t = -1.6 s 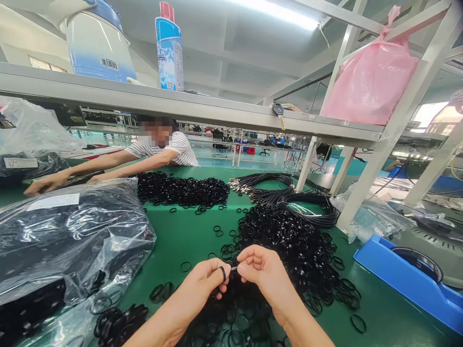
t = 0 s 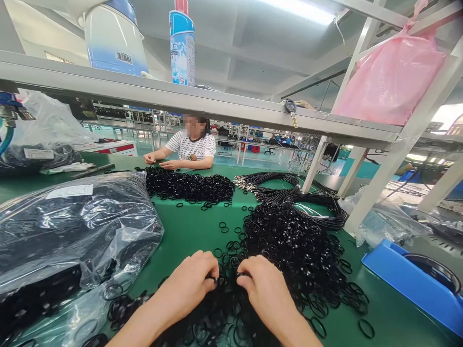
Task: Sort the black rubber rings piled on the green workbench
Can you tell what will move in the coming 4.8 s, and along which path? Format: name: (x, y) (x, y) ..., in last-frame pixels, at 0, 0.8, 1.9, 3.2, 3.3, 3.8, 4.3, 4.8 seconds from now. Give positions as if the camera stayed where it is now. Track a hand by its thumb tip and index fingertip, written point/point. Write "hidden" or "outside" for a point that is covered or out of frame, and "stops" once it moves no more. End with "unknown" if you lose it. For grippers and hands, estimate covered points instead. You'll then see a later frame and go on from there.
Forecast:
tangled clump of black rubber rings: (219, 280) (231, 268) (241, 271) (233, 260) (236, 262) (242, 275) (232, 260) (235, 270)
left hand: (212, 283)/(219, 285) (239, 264)/(235, 270) (238, 272)/(244, 270) (231, 258)/(232, 262) (232, 264)/(236, 256) (234, 272)/(245, 276) (231, 262)/(233, 268) (241, 269)/(241, 262)
right hand: (244, 281)/(237, 281) (259, 251)/(251, 247) (250, 268)/(245, 268) (253, 261)/(244, 255) (253, 263)/(243, 253) (244, 273)/(242, 269) (255, 259)/(253, 258) (250, 263)/(242, 261)

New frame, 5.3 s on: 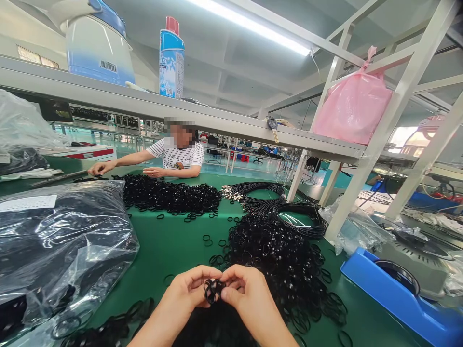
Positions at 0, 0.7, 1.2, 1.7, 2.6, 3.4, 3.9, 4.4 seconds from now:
left hand: (221, 281)/(222, 278) (219, 281)/(219, 285) (213, 275)/(209, 281) (216, 282)/(214, 275) (203, 287)/(217, 270) (200, 288)/(205, 292) (201, 275)/(211, 275) (190, 288)/(199, 290)
right hand: (226, 292)/(219, 284) (236, 279)/(231, 275) (223, 293)/(220, 297) (231, 289)/(219, 279) (252, 286)/(231, 281) (233, 281)/(220, 282) (243, 292)/(218, 284) (242, 292)/(220, 297)

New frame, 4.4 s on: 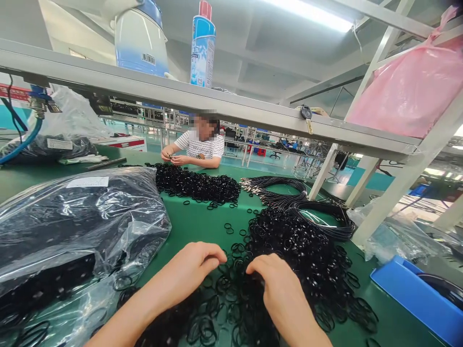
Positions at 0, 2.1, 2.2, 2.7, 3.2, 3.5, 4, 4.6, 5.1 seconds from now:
cluster of black rubber rings: hidden hidden hidden hidden hidden hidden hidden (228, 281) (224, 267)
left hand: (218, 266)/(226, 270) (195, 235)/(200, 241) (192, 249)/(194, 253) (202, 254)/(198, 261) (230, 257)/(236, 252) (205, 261)/(214, 245) (218, 260)/(226, 258) (224, 270)/(229, 264) (228, 263)/(232, 262)
right hand: (265, 277)/(245, 278) (233, 306)/(222, 312) (228, 309)/(220, 308) (262, 280)/(254, 287) (286, 262)/(275, 257) (253, 275)/(254, 278) (248, 298)/(243, 308) (232, 286)/(227, 276) (247, 274)/(244, 267)

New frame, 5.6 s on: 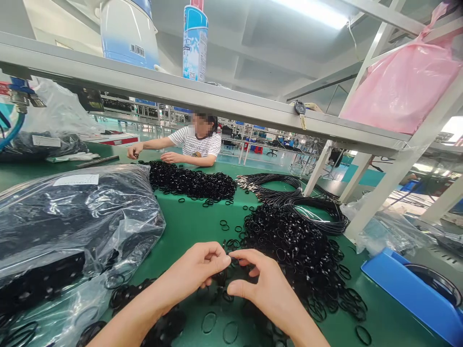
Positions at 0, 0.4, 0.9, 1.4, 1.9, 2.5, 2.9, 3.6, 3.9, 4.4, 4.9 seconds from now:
cluster of black rubber rings: (230, 262) (242, 269) (246, 267) (238, 265) (245, 266) (241, 269) (246, 269) hidden hidden hidden hidden
left hand: (232, 258)/(225, 269) (231, 256)/(232, 261) (235, 263)/(236, 269) (240, 262)/(240, 273) (235, 265)/(234, 270) (237, 267)/(244, 269) (229, 263)/(234, 272) (212, 263)/(217, 268) (218, 272)/(233, 266) (221, 272)/(224, 284) (220, 269)/(224, 279)
right hand: (233, 283)/(231, 260) (239, 268)/(234, 261) (248, 265)/(236, 257) (244, 266)/(236, 264) (249, 264)/(243, 261) (245, 270)/(240, 270) (248, 271)/(247, 274) (264, 266)/(257, 268) (238, 301)/(230, 303) (248, 272)/(242, 275) (255, 267)/(246, 269)

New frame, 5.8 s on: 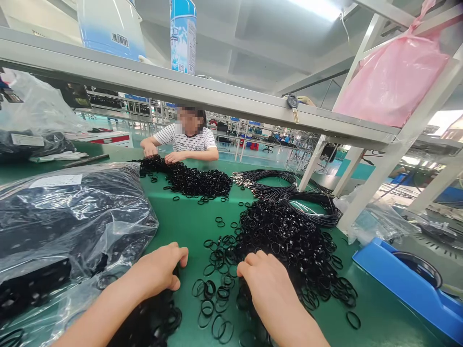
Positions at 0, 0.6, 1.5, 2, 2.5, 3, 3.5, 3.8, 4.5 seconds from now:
bunch of black rubber rings: hidden hidden hidden hidden hidden (237, 256) (235, 258) (234, 260) (215, 271)
left hand: (172, 282)/(184, 271) (233, 253)/(232, 250) (217, 256)/(219, 252) (178, 333)/(197, 289) (195, 295)/(207, 299) (231, 253)/(234, 252) (238, 254)/(243, 247) (241, 252)/(242, 255) (235, 248)/(234, 260)
right hand: (250, 276)/(241, 282) (254, 254)/(248, 256) (253, 255)/(243, 251) (254, 246)/(250, 250) (267, 265)/(254, 266) (249, 259)/(242, 256) (238, 265)/(235, 259) (238, 264)/(233, 260) (245, 253)/(245, 250)

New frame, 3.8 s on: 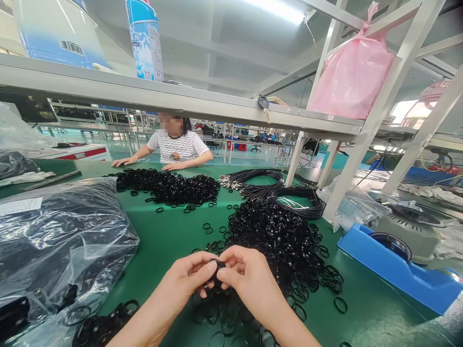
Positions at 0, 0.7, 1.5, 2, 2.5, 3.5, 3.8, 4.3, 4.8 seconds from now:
bunch of black rubber rings: (217, 269) (198, 284) (193, 277) (203, 293) (212, 275) (222, 275) (223, 276) (215, 275) (206, 267)
left hand: (222, 260)/(227, 262) (217, 257)/(219, 268) (210, 248)/(203, 269) (221, 261)/(226, 273) (222, 262)/(214, 273) (226, 271)/(220, 282) (221, 279)/(218, 293) (220, 277)/(215, 284) (209, 259)/(206, 270)
right hand: (222, 273)/(216, 269) (228, 260)/(228, 257) (239, 271)/(227, 266) (223, 277)/(214, 283) (226, 272)/(221, 269) (226, 269)/(224, 261) (226, 271)/(224, 265) (223, 273)/(225, 277) (233, 264)/(233, 270)

